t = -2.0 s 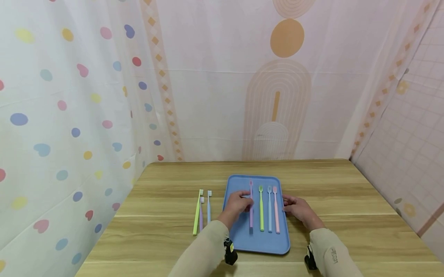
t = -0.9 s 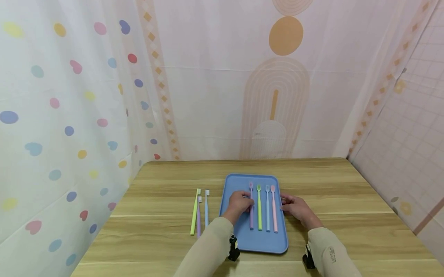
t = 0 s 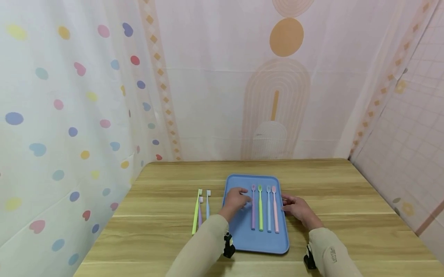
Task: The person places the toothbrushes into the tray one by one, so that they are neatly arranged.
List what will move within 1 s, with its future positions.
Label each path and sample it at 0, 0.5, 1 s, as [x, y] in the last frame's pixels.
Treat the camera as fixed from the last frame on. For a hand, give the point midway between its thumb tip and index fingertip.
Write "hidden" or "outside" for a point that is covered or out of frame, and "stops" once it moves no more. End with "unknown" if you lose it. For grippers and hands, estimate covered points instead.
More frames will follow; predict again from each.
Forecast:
left hand: [238, 194] [226, 188] [203, 185]

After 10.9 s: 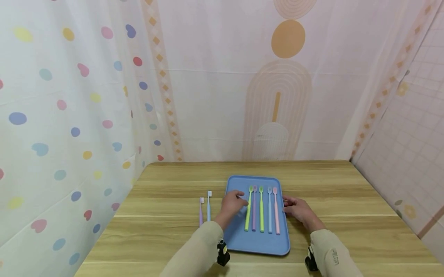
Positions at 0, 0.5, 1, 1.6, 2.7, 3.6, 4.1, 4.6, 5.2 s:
purple toothbrush: [201, 221] [201, 221] [201, 221] [201, 221] [203, 223] [201, 223] [200, 222] [199, 220] [201, 211]
left hand: [235, 198] [222, 193] [206, 189] [187, 198] [192, 216] [193, 216] [191, 215] [190, 212] [191, 203]

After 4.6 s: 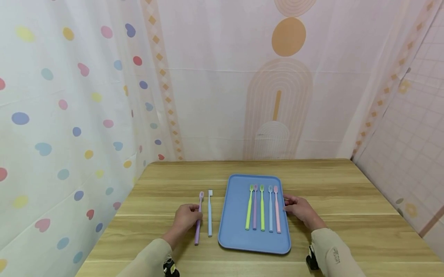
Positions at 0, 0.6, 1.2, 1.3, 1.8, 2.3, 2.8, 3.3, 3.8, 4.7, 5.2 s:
purple toothbrush: [199, 219] [201, 210] [209, 207] [210, 206] [219, 204] [228, 204] [234, 204] [237, 205] [240, 206] [242, 207] [244, 209]
left hand: [191, 211] [192, 202] [200, 199] [202, 198] [210, 197] [218, 196] [225, 196] [228, 197] [231, 197] [233, 198] [233, 201]

